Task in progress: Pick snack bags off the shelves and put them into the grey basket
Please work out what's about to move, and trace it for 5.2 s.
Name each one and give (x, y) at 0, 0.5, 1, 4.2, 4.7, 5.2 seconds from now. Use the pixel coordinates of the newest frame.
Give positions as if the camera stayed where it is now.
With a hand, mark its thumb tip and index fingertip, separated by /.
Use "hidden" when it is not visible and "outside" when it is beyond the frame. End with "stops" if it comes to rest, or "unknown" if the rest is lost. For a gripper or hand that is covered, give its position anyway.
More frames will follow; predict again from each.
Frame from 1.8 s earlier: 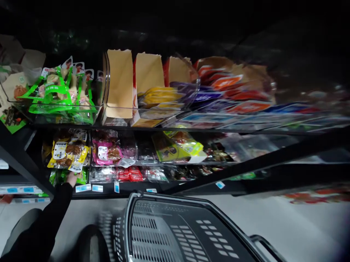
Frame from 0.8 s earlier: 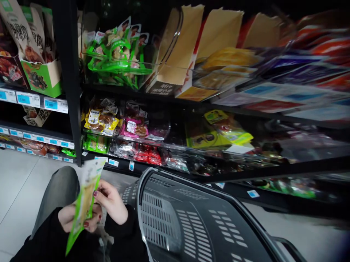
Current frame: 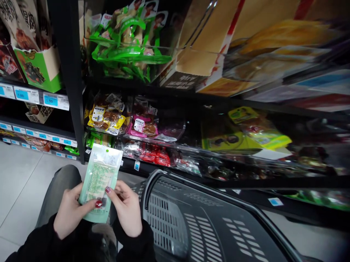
green bamboo shoot snack bag: hidden hidden hidden (114, 146) (118, 201) (128, 225)
left hand: (99, 199)/(98, 191) (99, 198)/(99, 193) (100, 200)/(100, 196) (116, 142)/(116, 144) (111, 213)/(110, 200) (123, 243)/(130, 226)
right hand: (106, 186)/(104, 186) (109, 188)/(107, 190) (111, 190)/(109, 192) (159, 199)/(154, 195) (133, 197)/(127, 194) (129, 210)/(122, 205)

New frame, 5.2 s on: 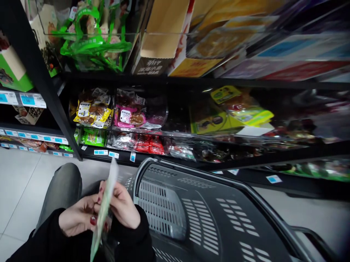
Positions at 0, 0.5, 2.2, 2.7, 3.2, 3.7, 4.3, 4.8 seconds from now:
green bamboo shoot snack bag: (104, 207) (107, 192) hidden hidden hidden hidden hidden hidden
green bamboo shoot snack bag: hidden hidden hidden hidden (100, 137) (96, 184) (79, 212) (99, 208)
left hand: (99, 222)/(109, 209) (102, 210)/(102, 206) unknown
right hand: (103, 193)/(101, 191) (120, 196)/(114, 188) unknown

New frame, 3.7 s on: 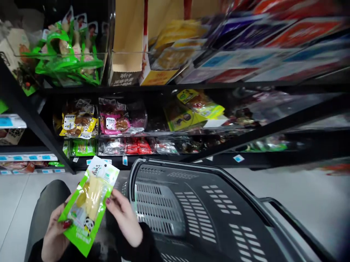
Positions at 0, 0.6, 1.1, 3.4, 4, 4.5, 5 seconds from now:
green bamboo shoot snack bag: (90, 204) (75, 244) (96, 233) hidden (139, 195) hidden hidden
green bamboo shoot snack bag: hidden hidden hidden hidden hidden (89, 153) (94, 200)
left hand: (70, 220)/(68, 205) (75, 251)/outside outside/(98, 238) unknown
right hand: (107, 199)/(100, 192) (86, 232)/(80, 219) (113, 214)/(102, 200) unknown

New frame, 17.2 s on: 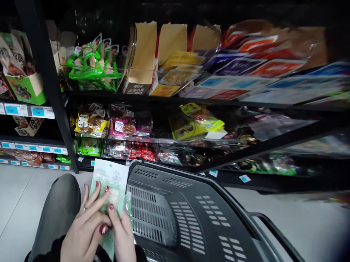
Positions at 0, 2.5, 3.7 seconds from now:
green bamboo shoot snack bag: (108, 204) (133, 193) hidden
green bamboo shoot snack bag: hidden (99, 149) (105, 191)
left hand: (101, 222)/(110, 223) (99, 145)/(97, 146) (100, 199)/(100, 196)
right hand: (108, 206)/(103, 198) (139, 177)/(138, 178) (108, 192)/(103, 183)

